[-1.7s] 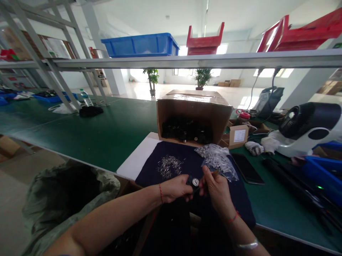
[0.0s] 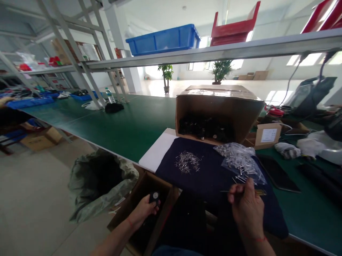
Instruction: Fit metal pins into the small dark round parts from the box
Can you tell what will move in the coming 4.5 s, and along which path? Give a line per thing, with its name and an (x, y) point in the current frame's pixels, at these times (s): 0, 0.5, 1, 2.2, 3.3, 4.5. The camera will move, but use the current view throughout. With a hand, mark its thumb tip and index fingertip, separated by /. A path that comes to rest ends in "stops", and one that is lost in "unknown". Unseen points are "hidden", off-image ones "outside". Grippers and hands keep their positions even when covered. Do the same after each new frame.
dark round part with metal disc: hidden hidden hidden (204, 141) (176, 193) (184, 194)
small screwdriver with yellowish handle: (244, 191) (243, 191) (242, 193) (238, 192) (200, 171) (196, 183)
left hand: (163, 202)/(159, 201) (142, 174)/(141, 173) (207, 134)/(206, 129) (208, 138)/(207, 137) (169, 191)/(175, 185) (182, 195)/(187, 183)
right hand: (249, 177)/(241, 190) (246, 177)/(238, 190) (243, 178)/(233, 192) (239, 180)/(227, 185) (194, 172)/(191, 175) (188, 196)/(190, 204)

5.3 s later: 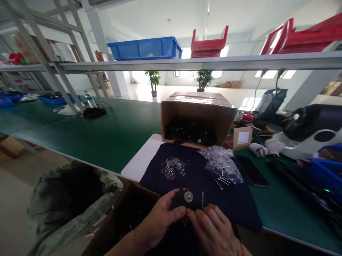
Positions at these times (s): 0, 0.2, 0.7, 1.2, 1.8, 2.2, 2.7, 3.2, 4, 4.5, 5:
dark round part with metal disc: (184, 199) (189, 200) (188, 188) (186, 189) (190, 180) (193, 181) (192, 181) (193, 181) (197, 182) (193, 182) (134, 213)
small screwdriver with yellowish handle: (203, 206) (213, 204) (214, 197) (209, 193) (202, 191) (210, 180) (206, 176) (207, 177) (215, 184) (214, 186) (215, 188)
long metal pin: hidden hidden (204, 190) (197, 197) hidden hidden hidden hidden hidden hidden hidden
left hand: (187, 211)/(188, 195) (196, 211)/(194, 202) (196, 196)/(193, 191) (191, 197)/(192, 189) (192, 190)/(193, 186) (195, 192)/(194, 187) (194, 191)/(195, 188) (196, 192)/(196, 188) (199, 193)/(198, 189) (199, 192)/(193, 188) (142, 217)/(138, 216)
right hand: (196, 222)/(186, 215) (209, 219)/(197, 206) (210, 192)/(208, 196) (201, 198)/(197, 202) (194, 188)/(193, 194) (209, 163)/(212, 180) (202, 165)/(202, 179) (203, 166)/(202, 181) (211, 175)/(206, 187) (214, 177)/(208, 186) (215, 178)/(216, 187)

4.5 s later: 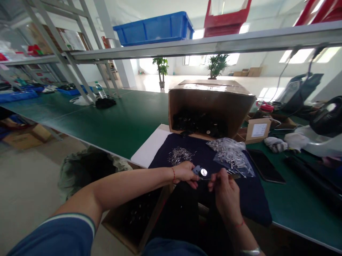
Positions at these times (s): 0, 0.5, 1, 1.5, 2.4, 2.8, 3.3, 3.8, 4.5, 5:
dark round part with metal disc: (201, 172) (143, 195) hidden hidden hidden hidden hidden hidden hidden hidden
dark round part with metal disc: hidden hidden hidden hidden (171, 203) (165, 181) (163, 182) (164, 184) (164, 183) (165, 187)
small screwdriver with yellowish handle: (223, 178) (224, 180) (224, 180) (226, 180) (190, 194) (192, 172) (198, 180) (185, 183) (184, 177) (179, 179)
left hand: (206, 182)/(201, 178) (151, 199)/(147, 198) (135, 167)/(135, 165) (193, 130)/(190, 129) (166, 201)/(175, 195) (158, 184)/(165, 177) (155, 181)/(165, 175) (156, 182)/(167, 177) (157, 180)/(167, 177) (160, 183)/(169, 179)
right hand: (223, 169)/(217, 177) (224, 169)/(225, 179) (223, 170)/(220, 178) (222, 173)/(218, 171) (180, 211)/(176, 211) (187, 167)/(183, 169) (196, 174)/(192, 174) (179, 177)/(178, 180) (178, 177)/(178, 182) (172, 185)/(170, 191)

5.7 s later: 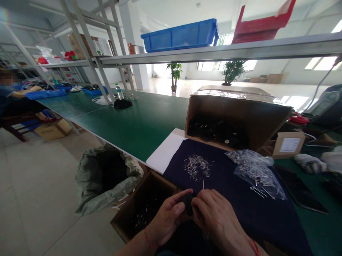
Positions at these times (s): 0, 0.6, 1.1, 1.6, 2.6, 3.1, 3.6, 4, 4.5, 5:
dark round part with metal disc: (188, 203) (187, 202) (187, 204) (187, 205) (215, 204) (223, 199) (219, 192) (219, 192) (217, 182) (224, 185)
small screwdriver with yellowish handle: (204, 194) (203, 193) (202, 195) (201, 196) (243, 222) (262, 194) (261, 211) (260, 210) (237, 206) (263, 200)
left hand: (184, 204)/(190, 192) (184, 203)/(190, 191) (184, 206)/(191, 193) (185, 207)/(192, 193) (225, 221)/(221, 209) (237, 213)/(229, 204) (229, 202)/(227, 191) (228, 200)/(226, 189) (226, 194)/(224, 189) (229, 199)/(228, 195)
right hand: (196, 202)/(194, 211) (194, 205)/(195, 215) (194, 205)/(194, 216) (194, 207)/(192, 216) (238, 238)/(220, 218) (254, 187)/(251, 192) (239, 194)/(234, 196) (239, 194)/(234, 197) (228, 194)/(225, 201) (250, 184)/(247, 202)

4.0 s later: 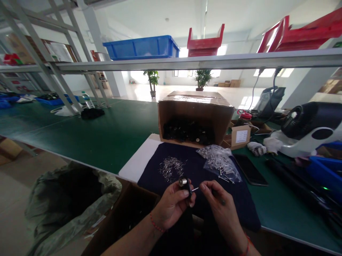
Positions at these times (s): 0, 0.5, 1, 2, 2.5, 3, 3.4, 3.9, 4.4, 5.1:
dark round part with metal disc: (185, 188) (185, 179) (192, 181) (195, 182) (175, 186) hidden hidden hidden hidden hidden
dark round part with metal disc: hidden hidden hidden hidden hidden hidden hidden (185, 140) (168, 209) (157, 201)
small screwdriver with yellowish handle: (217, 196) (204, 197) (219, 186) (210, 183) (220, 187) (217, 184) (217, 185) (218, 186) (189, 216) (183, 181)
left hand: (191, 193)/(191, 183) (192, 188)/(192, 184) (196, 192)/(196, 188) (195, 193)/(196, 192) (175, 196)/(175, 191) (133, 215)/(127, 215) (163, 152)/(166, 150) (187, 142)/(187, 141) (160, 210)/(173, 201) (149, 207)/(159, 192)
right hand: (201, 185)/(199, 189) (196, 188)/(195, 195) (209, 175)/(210, 191) (205, 170)/(210, 188) (218, 171)/(223, 187) (215, 170)/(219, 186) (216, 170)/(218, 188) (214, 174)/(212, 187) (173, 216)/(170, 205) (178, 180)/(176, 184)

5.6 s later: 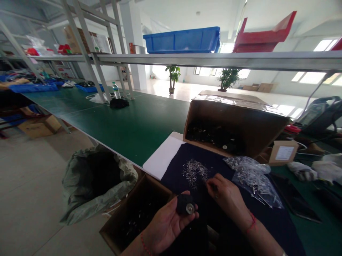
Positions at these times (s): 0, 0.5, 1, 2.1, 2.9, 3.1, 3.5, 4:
dark round part with metal disc: (186, 206) (198, 202) (200, 206) (200, 218) (210, 218) (214, 224) (216, 228) (214, 226)
small screwdriver with yellowish handle: (216, 190) (214, 188) (226, 205) (216, 219) (232, 228) (235, 241) (234, 224) (233, 225)
left hand: (178, 198)/(188, 194) (190, 195)/(198, 192) (191, 202)/(199, 197) (201, 227)/(202, 200) (206, 233)/(203, 200) (212, 241)/(210, 204) (214, 246)/(213, 208) (214, 246)/(210, 206)
right hand: (208, 184)/(206, 186) (208, 183)/(206, 186) (211, 196)/(208, 200) (211, 221)/(206, 226) (221, 238)/(216, 238) (225, 243)/(218, 243) (226, 243)/(221, 248) (225, 242)/(217, 246)

